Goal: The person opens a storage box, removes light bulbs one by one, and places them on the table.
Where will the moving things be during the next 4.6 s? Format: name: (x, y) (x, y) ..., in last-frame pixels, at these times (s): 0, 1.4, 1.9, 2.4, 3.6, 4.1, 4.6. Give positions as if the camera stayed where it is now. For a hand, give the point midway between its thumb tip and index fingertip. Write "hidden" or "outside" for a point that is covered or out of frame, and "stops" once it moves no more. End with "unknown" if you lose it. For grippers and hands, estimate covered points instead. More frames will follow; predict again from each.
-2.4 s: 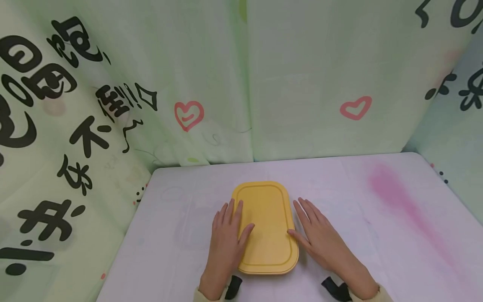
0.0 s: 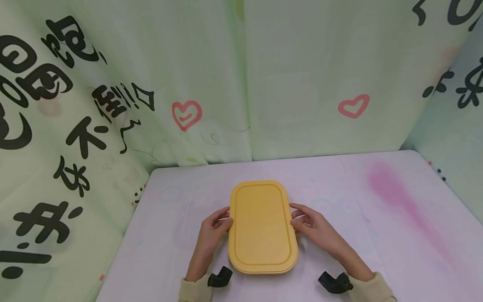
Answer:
yellow box lid: (263, 226) (262, 225) (256, 226) (248, 227) (226, 230) (217, 230) (209, 231)
left hand: (239, 211) (237, 211) (231, 211) (224, 212) (206, 215) (198, 215) (193, 217)
right hand: (294, 211) (294, 209) (289, 210) (281, 211) (260, 213) (251, 214) (243, 216)

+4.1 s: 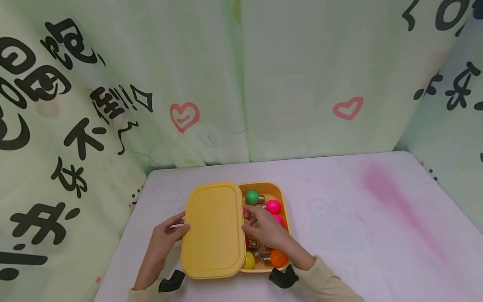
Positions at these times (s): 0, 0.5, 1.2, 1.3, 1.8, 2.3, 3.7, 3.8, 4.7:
yellow box lid: (214, 230) (206, 232) (197, 234) (196, 234) (193, 235) (189, 236) stops
left hand: (196, 215) (191, 218) (184, 223) (183, 223) (180, 226) (177, 228) (175, 230) (175, 229) (196, 214)
right hand: (248, 214) (240, 216) (228, 218) (226, 218) (221, 219) (217, 223) (215, 232) (215, 231) (219, 222)

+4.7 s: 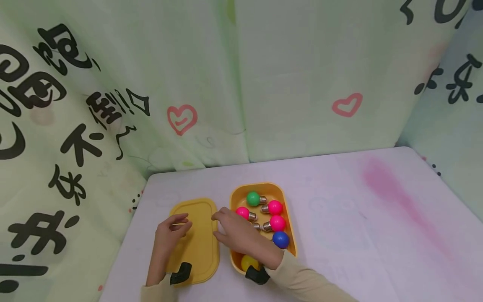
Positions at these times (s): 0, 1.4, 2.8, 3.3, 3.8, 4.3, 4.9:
green light bulb: (255, 199) (255, 199) (254, 200) (254, 201) (258, 198) (264, 192) (279, 186)
left hand: (197, 217) (236, 210) (239, 213) stops
right hand: (220, 225) (257, 205) (258, 200) (258, 201) (259, 198) (267, 192) (281, 184)

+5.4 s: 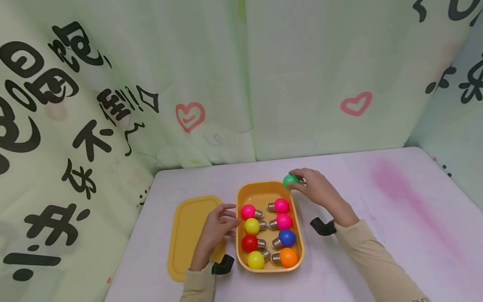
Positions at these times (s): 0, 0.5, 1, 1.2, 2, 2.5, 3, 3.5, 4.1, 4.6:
green light bulb: (292, 181) (298, 184) (301, 187) stops
right hand: (293, 181) (300, 183) (302, 185) (302, 183) (303, 183) (292, 186) (273, 194) (261, 202) (253, 207) (252, 208)

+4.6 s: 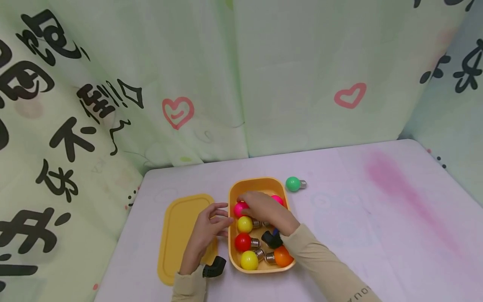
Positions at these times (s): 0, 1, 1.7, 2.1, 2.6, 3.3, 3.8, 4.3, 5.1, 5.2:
pink light bulb: (241, 210) (259, 201) (277, 195) (290, 193) (297, 195) (298, 198) stops
right hand: (245, 206) (263, 201) (282, 197) (293, 194) (301, 196) (302, 196) (301, 196) (299, 196) (282, 196) (279, 197)

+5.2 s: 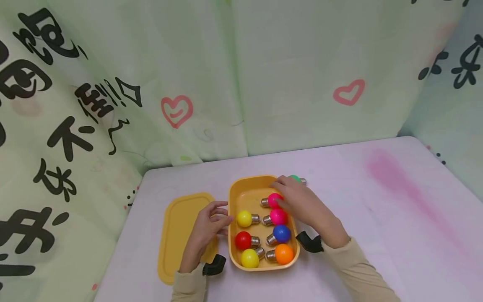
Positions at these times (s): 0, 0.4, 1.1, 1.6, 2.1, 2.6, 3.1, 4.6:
yellow light bulb: (246, 219) (246, 219) (246, 219) (244, 218) (243, 218) (248, 214) (255, 210) (292, 200)
right hand: (279, 195) (266, 199) (253, 210) (249, 216) (248, 217) (253, 213) (260, 211) (296, 203)

